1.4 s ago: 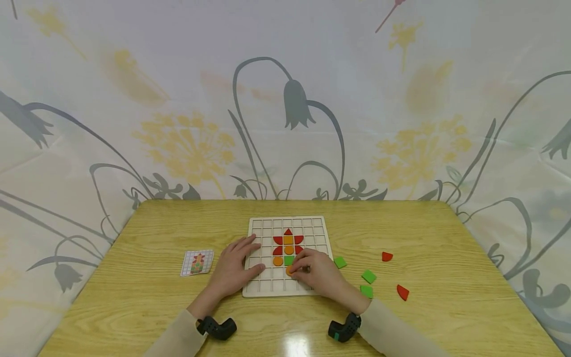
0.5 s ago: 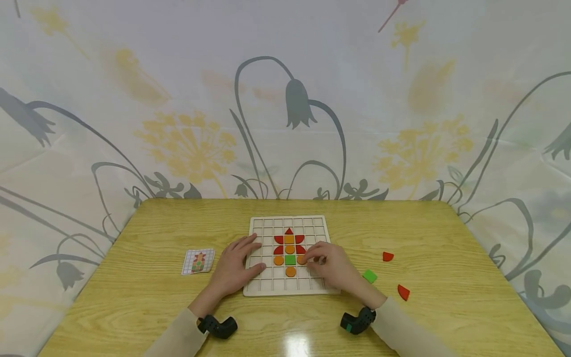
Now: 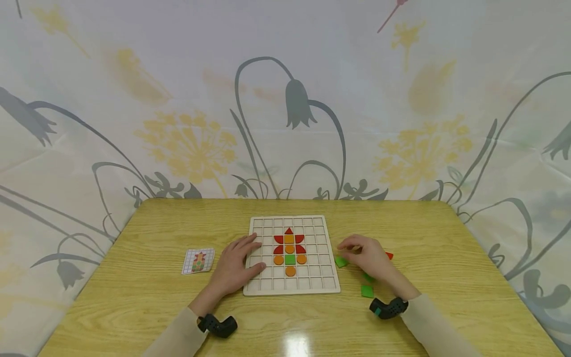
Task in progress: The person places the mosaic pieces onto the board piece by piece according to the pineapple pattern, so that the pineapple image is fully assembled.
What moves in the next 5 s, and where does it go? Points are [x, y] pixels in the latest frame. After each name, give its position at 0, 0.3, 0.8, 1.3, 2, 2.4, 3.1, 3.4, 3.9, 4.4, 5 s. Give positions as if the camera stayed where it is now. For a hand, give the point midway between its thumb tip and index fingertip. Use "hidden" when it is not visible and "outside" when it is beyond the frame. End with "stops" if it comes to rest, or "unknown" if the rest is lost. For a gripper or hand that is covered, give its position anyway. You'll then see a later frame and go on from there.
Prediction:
green square mosaic tile: [341, 262] [341, 262] [341, 262] [348, 256] [347, 253] [330, 256] [308, 270] [305, 271] stops
right hand: [340, 251] [342, 256] [342, 259] [345, 257] [345, 251] [330, 258] [310, 272] [308, 272] [307, 273] [307, 270] [315, 261]

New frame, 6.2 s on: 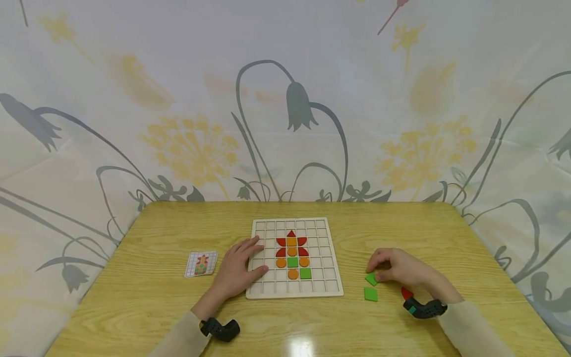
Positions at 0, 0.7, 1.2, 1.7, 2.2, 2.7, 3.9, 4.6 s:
green square mosaic tile: [371, 279] [368, 275] [359, 268] [322, 266] [286, 272] [282, 275] stops
right hand: [371, 273] [371, 275] [358, 268] [320, 267] [288, 273] [284, 277] [287, 273] [332, 264]

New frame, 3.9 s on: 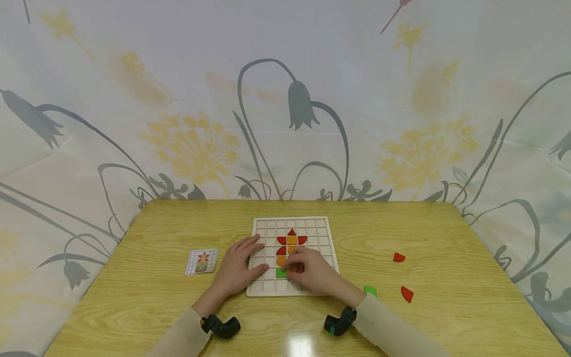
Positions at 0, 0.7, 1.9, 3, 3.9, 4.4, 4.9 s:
green square mosaic tile: [370, 292] [370, 292] [366, 290] [344, 268] [298, 283] stops
right hand: [287, 272] [333, 263] [365, 289] [346, 266] [301, 283] stops

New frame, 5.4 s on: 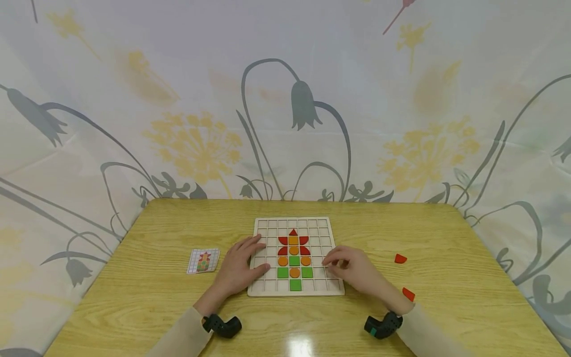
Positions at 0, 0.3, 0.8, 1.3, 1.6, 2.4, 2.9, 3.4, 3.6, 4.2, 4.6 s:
red quarter-circle mosaic tile: [401, 259] [400, 258] [400, 258] [400, 257] [397, 257] [370, 259] [335, 271] [310, 285] stops
right hand: [328, 266] [365, 251] [392, 250] [393, 254] [394, 256] [370, 258] [336, 269] [311, 280] stops

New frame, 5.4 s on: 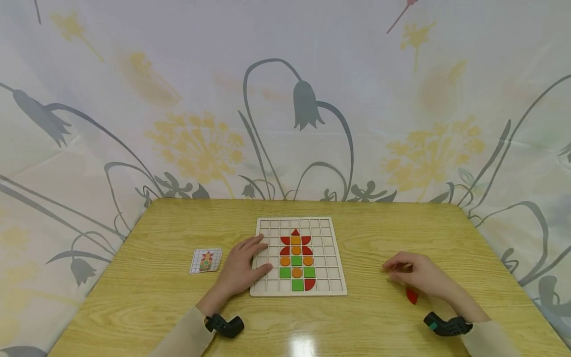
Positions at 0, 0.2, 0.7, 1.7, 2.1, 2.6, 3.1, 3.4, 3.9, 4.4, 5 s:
red quarter-circle mosaic tile: [411, 296] [411, 296] [410, 295] [405, 289] [404, 281] [386, 267] [340, 266] [318, 265] [295, 277] [286, 285] [285, 283]
right hand: [386, 270] [399, 275] [403, 288] [404, 287] [401, 279] [384, 265] [340, 265] [320, 264] [297, 271] [284, 282] [282, 283]

